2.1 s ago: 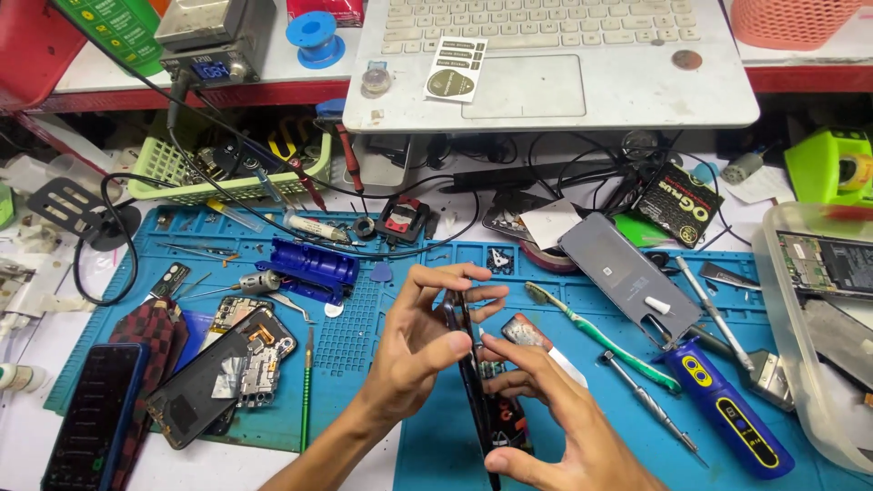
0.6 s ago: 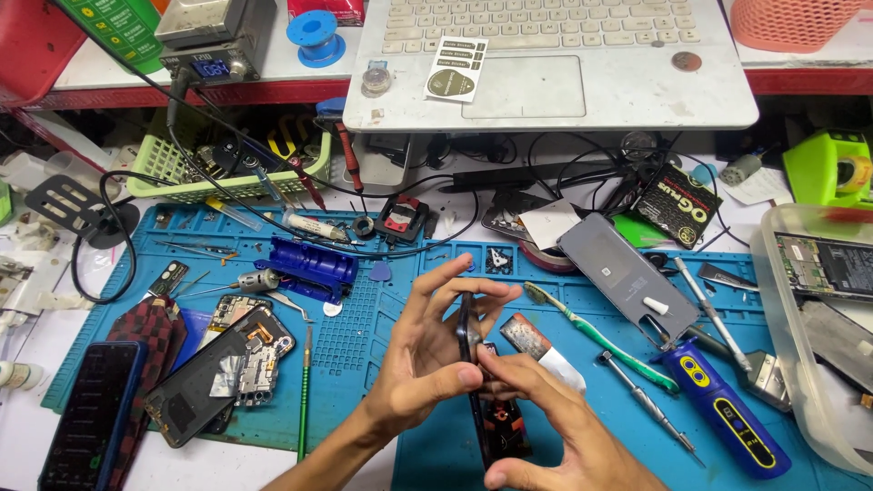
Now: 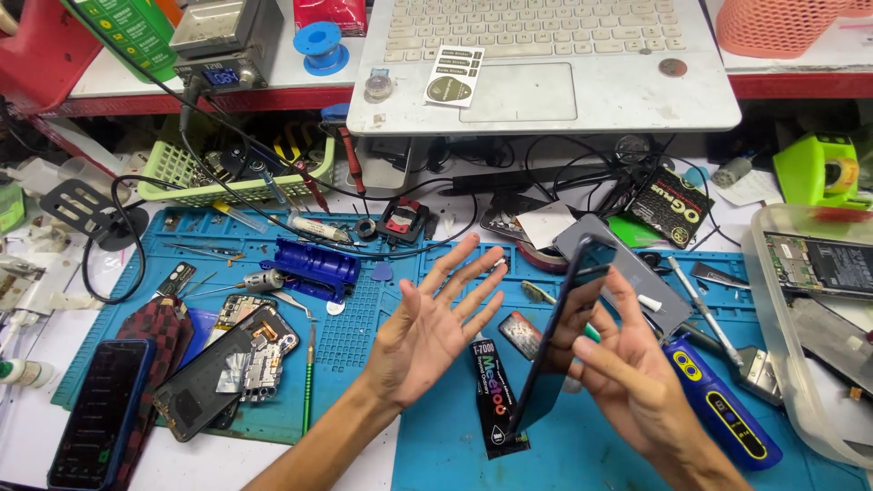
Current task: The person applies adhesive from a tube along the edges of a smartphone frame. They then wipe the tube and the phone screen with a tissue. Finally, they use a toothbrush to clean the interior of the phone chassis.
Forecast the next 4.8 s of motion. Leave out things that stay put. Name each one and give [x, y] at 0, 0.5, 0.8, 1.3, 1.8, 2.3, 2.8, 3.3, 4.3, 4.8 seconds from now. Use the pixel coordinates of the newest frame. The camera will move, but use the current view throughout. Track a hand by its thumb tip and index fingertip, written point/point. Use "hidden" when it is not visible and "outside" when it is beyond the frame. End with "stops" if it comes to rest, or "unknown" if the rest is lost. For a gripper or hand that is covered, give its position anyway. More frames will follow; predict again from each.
black smartphone with dark blue frame: [561, 334] [568, 310] [587, 301] [609, 289] [548, 327] [548, 330] [557, 319] [549, 330] stops
left hand: [407, 283]/[477, 236] [440, 272]/[484, 252] [452, 278]/[492, 268] [480, 307]/[478, 313] [476, 300]/[493, 293] [473, 303]/[477, 310] [478, 308]/[473, 318] [477, 301]/[512, 303] [445, 289]/[525, 323] [441, 288]/[527, 323]
right hand: [576, 343]/[595, 261] [588, 328]/[587, 261] [611, 316]/[611, 251] [636, 308]/[634, 244] [576, 338]/[572, 279] [575, 338]/[566, 279] [585, 330]/[576, 275] [576, 335]/[573, 278] [581, 335]/[584, 300] [586, 333]/[586, 297]

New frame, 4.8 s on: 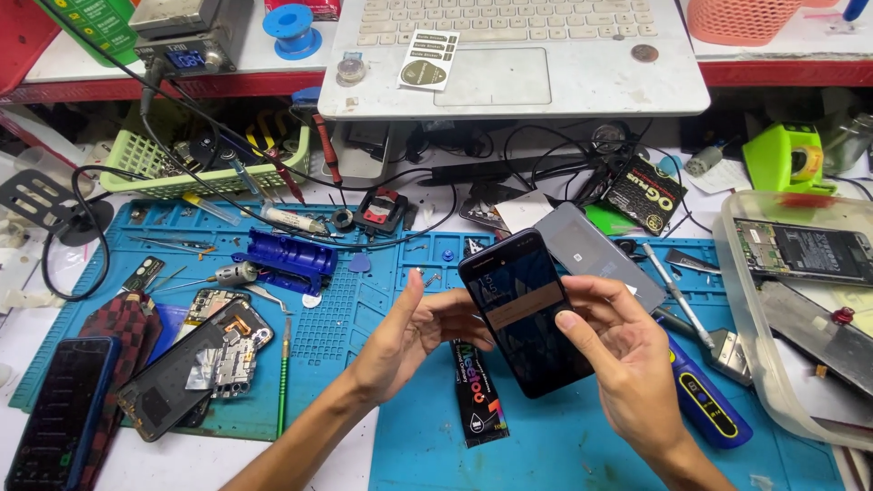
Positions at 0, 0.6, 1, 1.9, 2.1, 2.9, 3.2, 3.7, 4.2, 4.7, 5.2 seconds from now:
black smartphone with dark blue frame: [527, 314] [527, 310] [527, 312] [523, 329] [520, 337] [532, 325] [539, 320] [536, 323] [534, 326] [553, 314] [552, 347]
left hand: [415, 272]/[504, 307] [422, 273]/[506, 301] [423, 275]/[507, 302] [420, 268]/[509, 299] [434, 269]/[500, 294] [450, 289]/[462, 295] [462, 302]/[452, 315] [452, 289]/[475, 282] [456, 297]/[446, 311] [448, 288]/[430, 304] [495, 360]/[437, 366]
right hand: [562, 316]/[562, 281] [565, 317]/[578, 284] [566, 317]/[564, 287] [548, 331]/[538, 277] [540, 345]/[522, 289] [555, 324]/[541, 272] [563, 319]/[549, 265] [559, 323]/[539, 270] [558, 324]/[539, 273] [577, 308]/[554, 261] [561, 316]/[565, 270]

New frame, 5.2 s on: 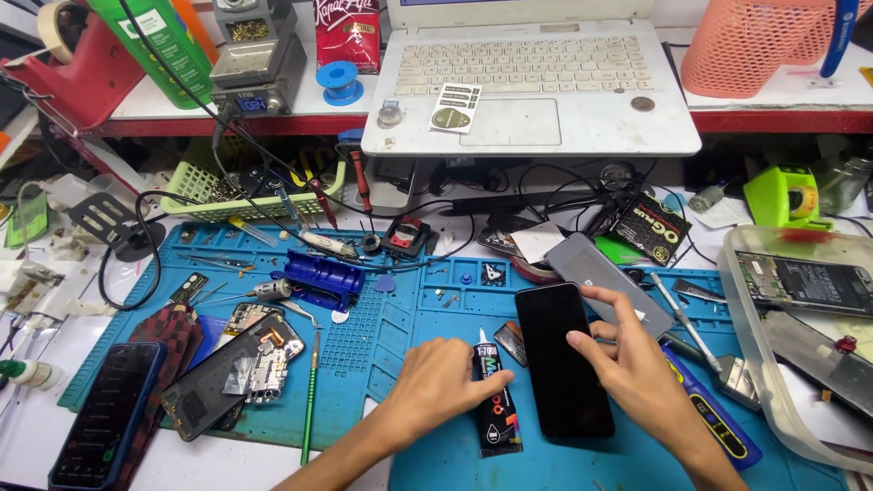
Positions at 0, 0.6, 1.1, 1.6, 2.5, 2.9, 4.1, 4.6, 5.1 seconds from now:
black smartphone with dark blue frame: [563, 361] [561, 377] [547, 389] [540, 388] [553, 396] stops
black T-7000 adhesive tube: [494, 398] [474, 372] [462, 325] [458, 323] [646, 389] [789, 421] outside outside outside
left hand: [509, 375]/[455, 377] [487, 355]/[465, 352] [473, 313]/[472, 299] [471, 311]/[467, 303] [657, 360]/[595, 302] [792, 390]/[767, 374] outside outside outside
right hand: [572, 333]/[576, 291] [566, 344]/[571, 304] [545, 359]/[547, 329] [545, 350]/[546, 315] [807, 452]/outside outside outside outside outside

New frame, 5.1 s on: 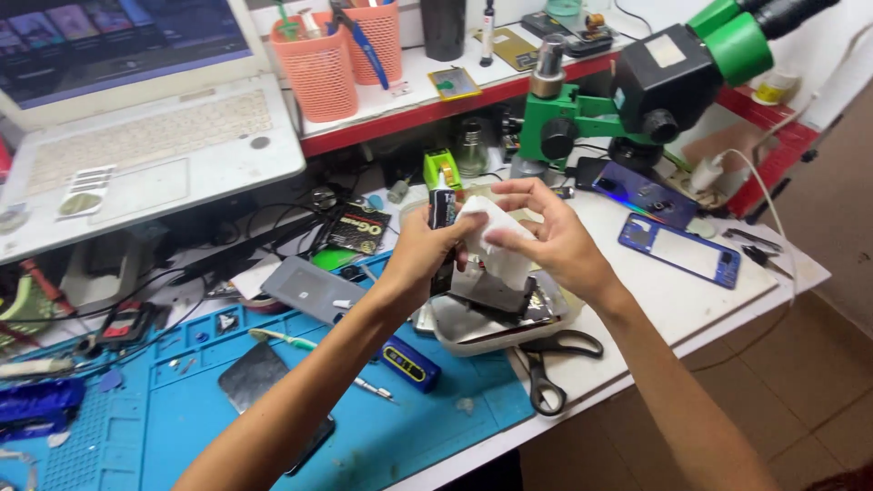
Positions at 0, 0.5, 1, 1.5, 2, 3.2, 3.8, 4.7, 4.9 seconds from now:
black T-7000 adhesive tube: [442, 229] [184, 320] [130, 352] [131, 368] [113, 389] [164, 384] [107, 389] [121, 391] [127, 384]
large white tissue: [491, 248] [269, 309] [189, 336] [189, 340] [173, 395] [231, 373] [246, 281] [290, 255] [290, 255]
small torn piece of white tissue: hidden hidden hidden hidden hidden [182, 438] [157, 399] [174, 387] [192, 352]
left hand: [487, 215]/[475, 217] [227, 293]/[225, 300] [174, 346]/[171, 339] [176, 369]/[172, 369] [152, 398]/[149, 404] [203, 377]/[181, 402] [150, 354]/[146, 366] [156, 357]/[166, 362] [163, 366]/[166, 368]
right hand: [488, 235]/[496, 184] [304, 279]/[302, 290] [240, 299]/[237, 299] [272, 277]/[251, 270] [207, 373]/[208, 387] [243, 372]/[263, 364] [260, 294]/[260, 231] [200, 396]/[185, 390] [215, 345]/[223, 356]

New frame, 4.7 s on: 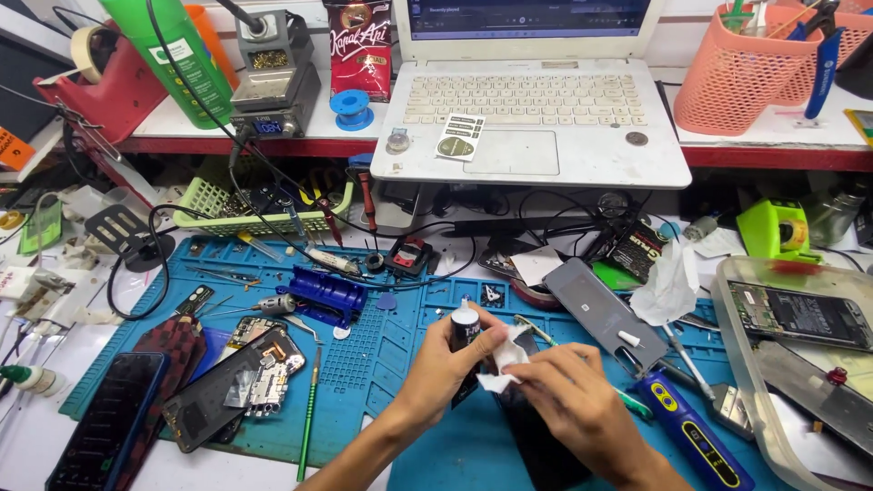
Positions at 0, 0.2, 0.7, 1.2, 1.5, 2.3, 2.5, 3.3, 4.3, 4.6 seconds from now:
black T-7000 adhesive tube: [464, 345] [474, 343] [479, 354] [488, 359] [504, 379] [512, 369] [522, 362] [509, 400] [425, 316] [426, 317]
small torn piece of white tissue: [505, 364] [538, 341] [534, 366] [539, 340] [531, 360] [550, 358] [559, 356] [569, 358] [573, 348] [584, 333]
left hand: [506, 329]/[504, 336] [517, 345]/[504, 342] [530, 362]/[520, 373] [534, 370]/[519, 374] [540, 392]/[542, 364] [521, 394]/[520, 358] [532, 375]/[536, 341] [531, 375]/[546, 404] [465, 303]/[456, 312] [462, 294]/[455, 322]
right hand: [518, 382]/[512, 372] [564, 346]/[562, 359] [538, 366]/[520, 361] [551, 350]/[541, 334] [546, 372]/[514, 346] [557, 358]/[553, 366] [571, 355]/[565, 362] [576, 355]/[575, 364] [581, 339]/[581, 323] [589, 335]/[587, 335]

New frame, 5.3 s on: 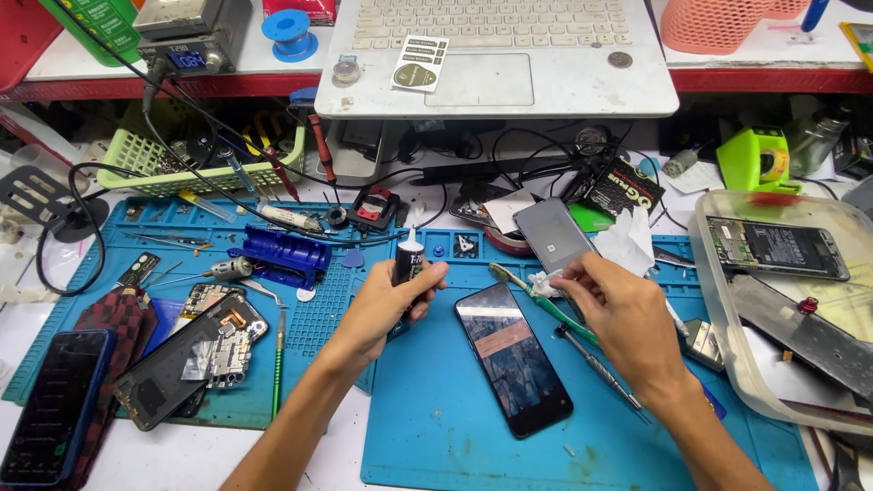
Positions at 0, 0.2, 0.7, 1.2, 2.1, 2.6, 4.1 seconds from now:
black T-7000 adhesive tube: [405, 277] [409, 277] [410, 283] [408, 280] [461, 312] [471, 321] [472, 325]
small torn piece of white tissue: [544, 284] [545, 286] [581, 266] [601, 234] stops
small white tube cap: [609, 278] [609, 278] [609, 278] [609, 278] [541, 292] [535, 295] [535, 296]
left hand: [446, 260]/[440, 284] [448, 264]/[443, 286] [451, 264]/[442, 289] [451, 264]/[442, 288] [474, 320]/[462, 319] [472, 329]/[465, 327] [478, 332]/[471, 327]
right hand: [559, 284]/[560, 282] [570, 283]/[545, 276] [620, 243]/[613, 267] [621, 250]/[622, 252] [532, 304]/[532, 288] [527, 308]/[527, 297] [527, 312]/[527, 300]

